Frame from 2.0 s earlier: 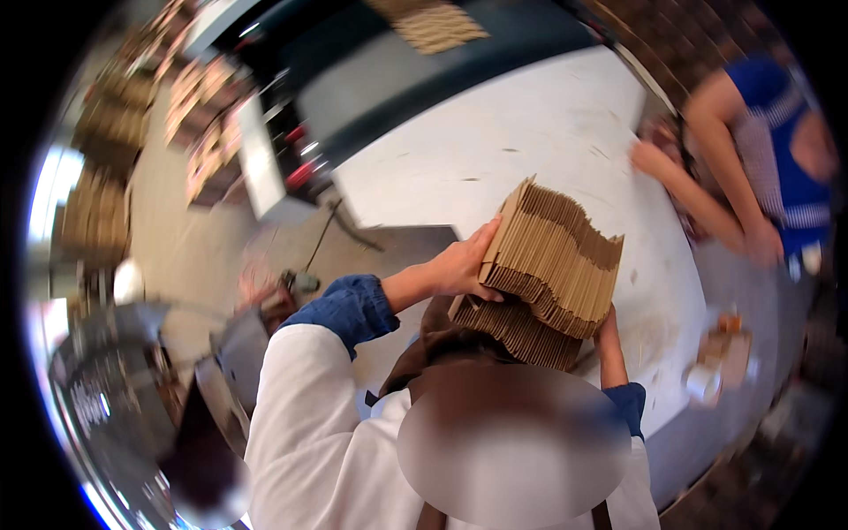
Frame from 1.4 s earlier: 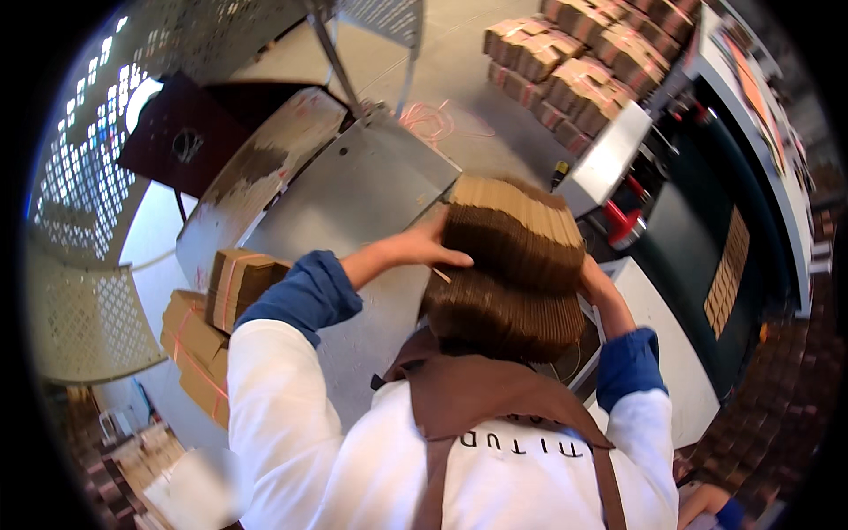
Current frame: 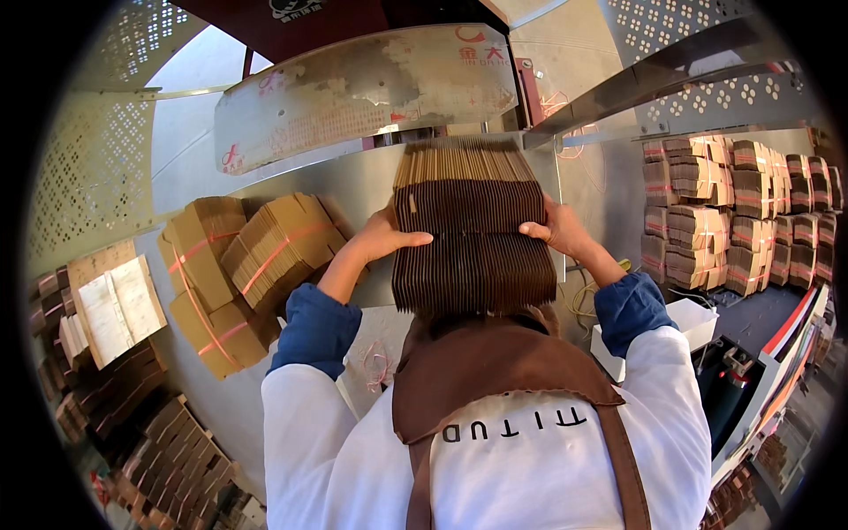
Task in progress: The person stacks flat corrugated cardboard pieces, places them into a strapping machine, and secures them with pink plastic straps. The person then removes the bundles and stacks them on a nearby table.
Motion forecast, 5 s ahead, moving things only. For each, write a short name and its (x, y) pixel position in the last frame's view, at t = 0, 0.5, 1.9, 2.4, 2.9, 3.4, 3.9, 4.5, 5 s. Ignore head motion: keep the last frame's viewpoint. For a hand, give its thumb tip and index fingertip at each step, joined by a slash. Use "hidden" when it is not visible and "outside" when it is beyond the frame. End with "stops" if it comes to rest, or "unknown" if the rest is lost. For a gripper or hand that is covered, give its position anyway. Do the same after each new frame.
stack of flat cardboard pieces: (472, 228) (489, 187) (496, 182) (483, 137) (489, 130) (489, 127) stops
left hand: (427, 238)/(417, 210) (460, 232)/(420, 183) (469, 225)/(433, 194) (451, 173)/(421, 142) (452, 169)/(420, 137) (455, 167)/(420, 136) stops
right hand: (520, 229)/(531, 193) (528, 219)/(545, 167) (531, 233)/(552, 209) (517, 191)/(539, 169) (520, 185)/(540, 164) stops

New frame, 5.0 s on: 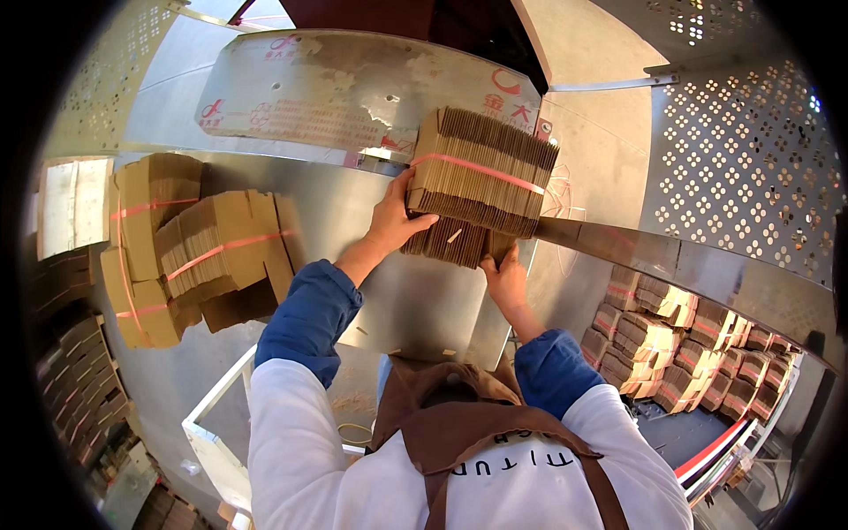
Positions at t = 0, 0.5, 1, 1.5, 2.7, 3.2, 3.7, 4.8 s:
stack of flat cardboard pieces: (480, 183) (481, 182) (475, 188) (438, 273) (376, 274) (383, 274) (388, 275) (439, 275)
left hand: (434, 218)/(411, 170) (438, 216)/(411, 169) (432, 222)/(410, 177) (404, 306)/(382, 247) (339, 302)/(323, 281) (332, 296)/(323, 277) (339, 297)/(329, 274) (377, 289)/(370, 262)
right hand: (486, 258)/(514, 239) (486, 257)/(515, 238) (485, 259)/(513, 242) (461, 328)/(510, 277) (424, 280)/(453, 231) (424, 316)/(430, 302) (423, 313)/(430, 310) (495, 307)/(506, 288)

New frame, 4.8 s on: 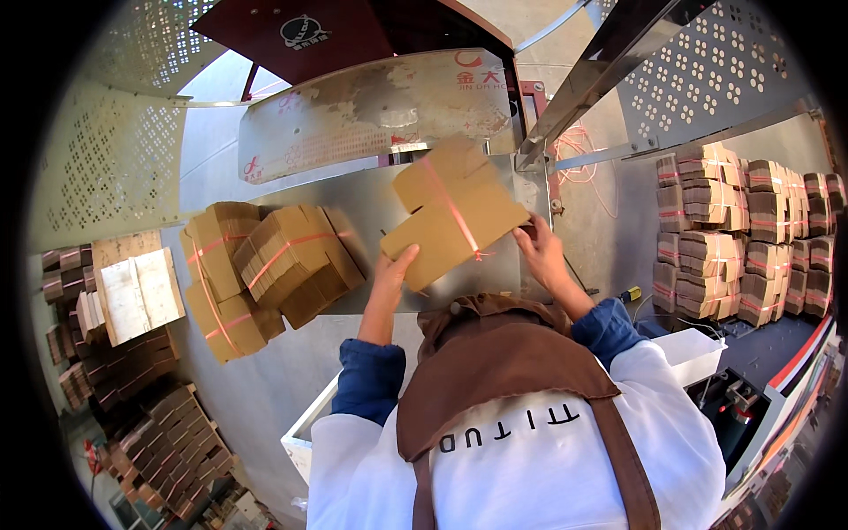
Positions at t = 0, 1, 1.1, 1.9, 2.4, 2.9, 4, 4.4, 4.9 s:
stack of flat cardboard pieces: (453, 212) (461, 191) (461, 191) (461, 191) (461, 191) (496, 204) (492, 215) (472, 181) (476, 148)
strapped cardboard bundle: (298, 261) (298, 261) (301, 266) (376, 197) (356, 228) (366, 211) (382, 214) (361, 186) (369, 145)
left hand: (416, 246)/(408, 232) (293, 305)/(280, 304) (270, 311)/(271, 306) (342, 264)/(364, 249) (308, 215)/(299, 208) (311, 199)/(322, 198) (330, 231)/(345, 227) (328, 209)/(335, 205) (332, 157)/(340, 157)
right hand: (516, 230)/(525, 215) (434, 212)/(435, 190) (363, 224)/(369, 212) (319, 227)/(310, 181) (398, 205)/(399, 169) (540, 198)/(553, 195) (545, 238)/(552, 245) (523, 200)/(531, 218) (525, 168)/(529, 182)

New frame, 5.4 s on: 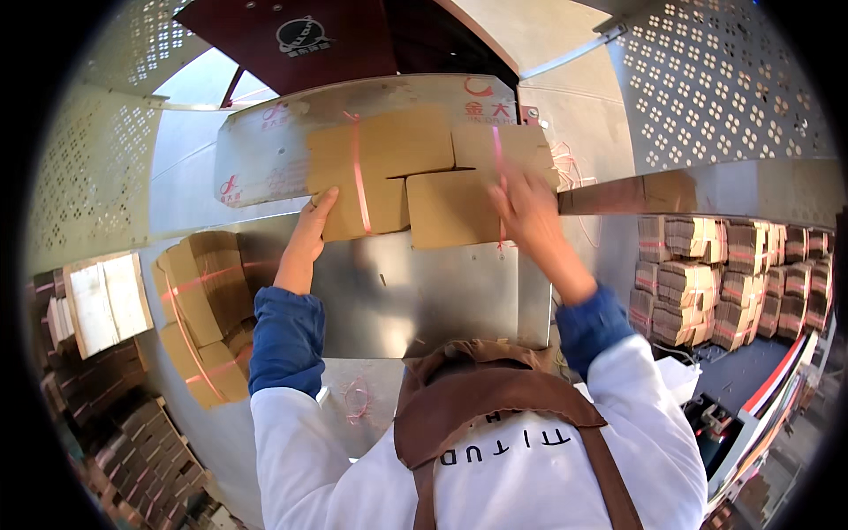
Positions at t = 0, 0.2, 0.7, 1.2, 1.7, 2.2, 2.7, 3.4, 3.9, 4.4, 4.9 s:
stack of flat cardboard pieces: (480, 188) (479, 192) (496, 184) (495, 187) (497, 184) (494, 185) (493, 180) (490, 169) (488, 225) (441, 210) (494, 179)
strapped cardboard bundle: (371, 170) (374, 172) (378, 171) (386, 166) (389, 162) (380, 163) (389, 168) (377, 174) (366, 249) (397, 312) (470, 266)
left hand: (335, 189)/(341, 189) (335, 186)/(340, 188) (324, 179)/(341, 183) (324, 178)/(340, 179) (328, 177)/(341, 178) (322, 175)/(337, 177) (331, 178)/(339, 179) (372, 110)/(378, 124) (357, 202)/(355, 222) (342, 271)/(356, 263) (431, 224)/(436, 221)
right hand: (493, 186)/(507, 159) (431, 127)/(446, 99) (439, 197)/(435, 168) (443, 196)/(436, 176) (442, 193)/(437, 174) (434, 193)/(428, 171) (443, 198)/(438, 177) (433, 217)/(433, 194) (453, 294)/(484, 275) (471, 271)/(490, 245) (532, 242)/(540, 223)

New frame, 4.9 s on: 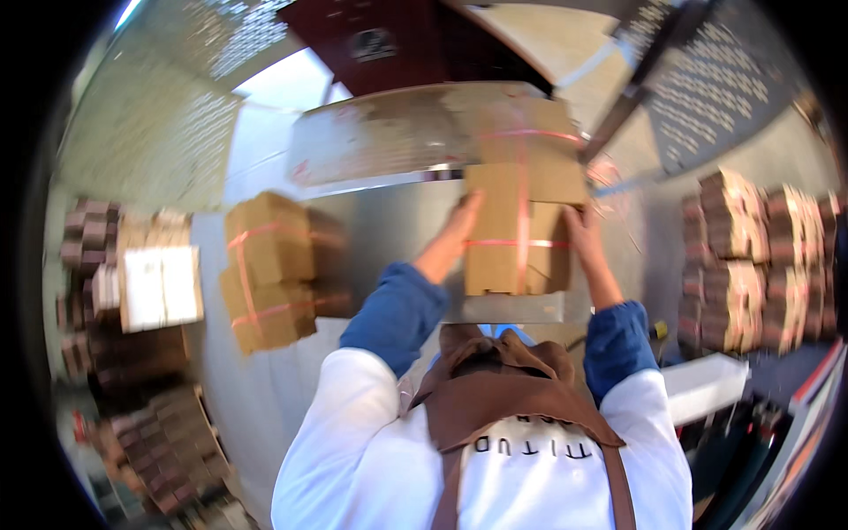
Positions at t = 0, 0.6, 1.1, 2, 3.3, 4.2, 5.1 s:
strapped cardboard bundle: (517, 236) (521, 236) (521, 236) (529, 245) (540, 254) (538, 262) (528, 262)
cross-strapped double cardboard bundle: (269, 272) (262, 276) (263, 271) (418, 204) (425, 208) (425, 203) (422, 199)
left hand: (481, 190)/(486, 196) (253, 277)/(235, 273) (243, 279)/(262, 278) (374, 202)/(388, 207) (381, 180)/(400, 185) stops
right hand: (570, 208)/(577, 193) (375, 270)/(391, 244) (291, 268)/(312, 253) (573, 198)/(586, 189) (590, 192)/(582, 200) (584, 192)/(580, 203) (576, 192)/(574, 199)

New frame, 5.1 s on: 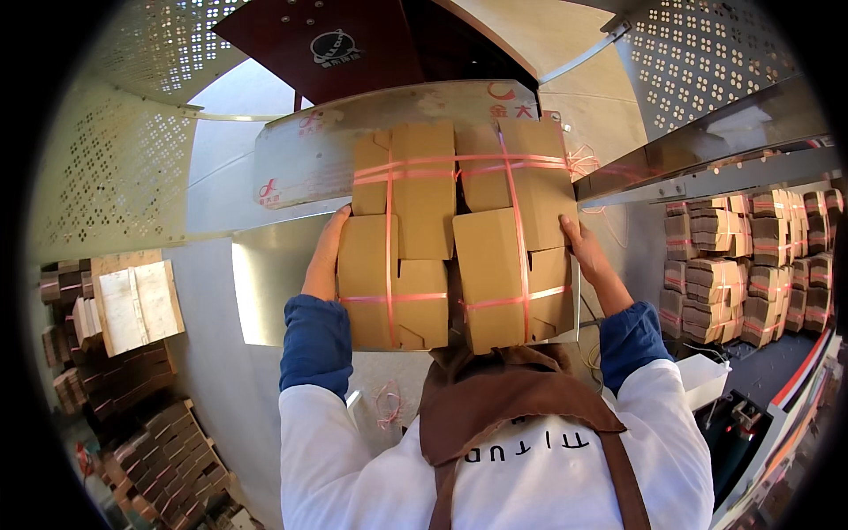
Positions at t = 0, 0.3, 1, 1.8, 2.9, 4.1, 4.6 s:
stack of flat cardboard pieces: (517, 170) (515, 169) (307, 266) (348, 306) (400, 275) stops
strapped cardboard bundle: (511, 282) (508, 284) (378, 221) (355, 205) (402, 171) stops
cross-strapped double cardboard bundle: (398, 236) (396, 237) (389, 336) (464, 252) (517, 221) stops
left hand: (346, 207)/(364, 209) (342, 208)/(362, 215) (445, 416)/(449, 391) (310, 290)/(318, 285) (357, 198)/(362, 199) stops
right hand: (565, 216)/(560, 216) (564, 217)/(557, 218) (318, 197)/(305, 161) (516, 227)/(520, 219) (570, 216)/(568, 221) (562, 223)/(566, 234) (561, 218)/(563, 224)

